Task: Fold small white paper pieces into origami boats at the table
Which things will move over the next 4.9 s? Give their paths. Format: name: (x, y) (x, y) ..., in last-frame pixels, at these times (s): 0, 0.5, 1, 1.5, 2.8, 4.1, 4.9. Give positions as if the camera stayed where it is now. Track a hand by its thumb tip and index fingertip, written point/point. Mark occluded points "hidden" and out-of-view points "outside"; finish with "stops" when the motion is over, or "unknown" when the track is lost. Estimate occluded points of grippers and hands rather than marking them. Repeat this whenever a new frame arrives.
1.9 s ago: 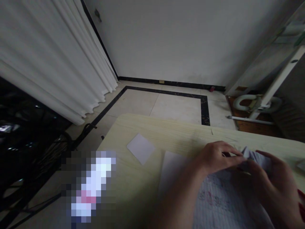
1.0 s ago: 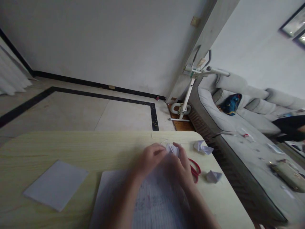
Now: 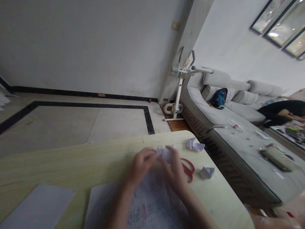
left hand: (158, 153)/(161, 157) (158, 153)/(160, 157) (156, 154)/(159, 158) (159, 155)/(160, 155) (158, 155)/(161, 157) (164, 161)/(164, 152) (163, 161)/(163, 148)

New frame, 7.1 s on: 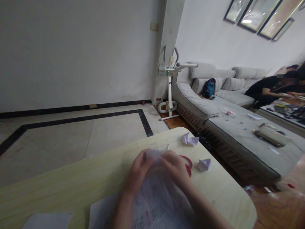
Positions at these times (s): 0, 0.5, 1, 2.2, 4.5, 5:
lined paper origami boat: (154, 156) (154, 156) (153, 158) (155, 156) (196, 149) (196, 149)
left hand: (154, 157)/(155, 152) (156, 158)/(156, 153) (158, 162)/(159, 153) (151, 158)/(156, 147) (129, 153)/(136, 148) (129, 154)/(136, 148)
right hand: (160, 158)/(159, 160) (160, 160)/(159, 161) (160, 162)/(159, 164) (159, 167)/(159, 147) unknown

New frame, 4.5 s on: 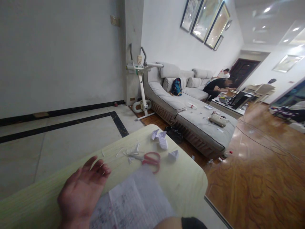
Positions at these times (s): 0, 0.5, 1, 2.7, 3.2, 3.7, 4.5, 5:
small white paper sheet: hidden hidden hidden (63, 171) (114, 163) (110, 158) (92, 153) (79, 156)
left hand: (83, 167)/(94, 158) (83, 168)/(94, 158) (83, 166)/(92, 159) (72, 167)/(84, 160) (99, 162)/(105, 161) (100, 162)/(102, 165) (82, 169)/(85, 166) (71, 171)/(74, 169)

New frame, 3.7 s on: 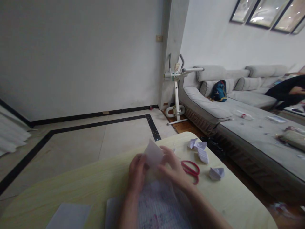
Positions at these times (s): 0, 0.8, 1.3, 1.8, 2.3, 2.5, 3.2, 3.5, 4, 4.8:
small white paper sheet: (153, 155) (142, 147) (134, 146) (142, 148) (156, 160) (156, 163) (155, 160) (157, 159) (156, 163) (158, 165)
left hand: (146, 156)/(146, 158) (135, 157)/(137, 156) (129, 156)/(131, 156) (135, 153)/(140, 152) (154, 159)/(156, 157) (153, 158)/(155, 158) (147, 155)/(153, 154) (152, 160)/(155, 153) (156, 162)/(157, 157) (155, 159)/(159, 158)
right hand: (157, 166)/(159, 150) outside outside (152, 154)/(157, 141) (162, 157)/(162, 166) (163, 157)/(163, 166) (162, 162)/(162, 164) (165, 157)/(166, 161) (163, 158)/(160, 157) (164, 157)/(163, 162)

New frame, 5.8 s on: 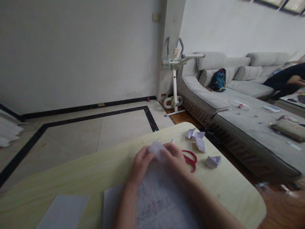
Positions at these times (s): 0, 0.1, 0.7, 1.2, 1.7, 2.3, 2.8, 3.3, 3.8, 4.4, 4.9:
small white paper sheet: (157, 151) (157, 153) (157, 157) (156, 159) (157, 159) (157, 159) (157, 159) (164, 152) (158, 151) (159, 158) (160, 158)
right hand: (162, 149)/(162, 150) (162, 149)/(161, 150) (160, 150)/(159, 153) (160, 150)/(159, 155) (160, 150)/(159, 155) (160, 150)/(159, 155) (161, 150)/(160, 155) (167, 147)/(165, 150) (160, 155)/(155, 148) (161, 149)/(163, 155) (161, 149)/(162, 154)

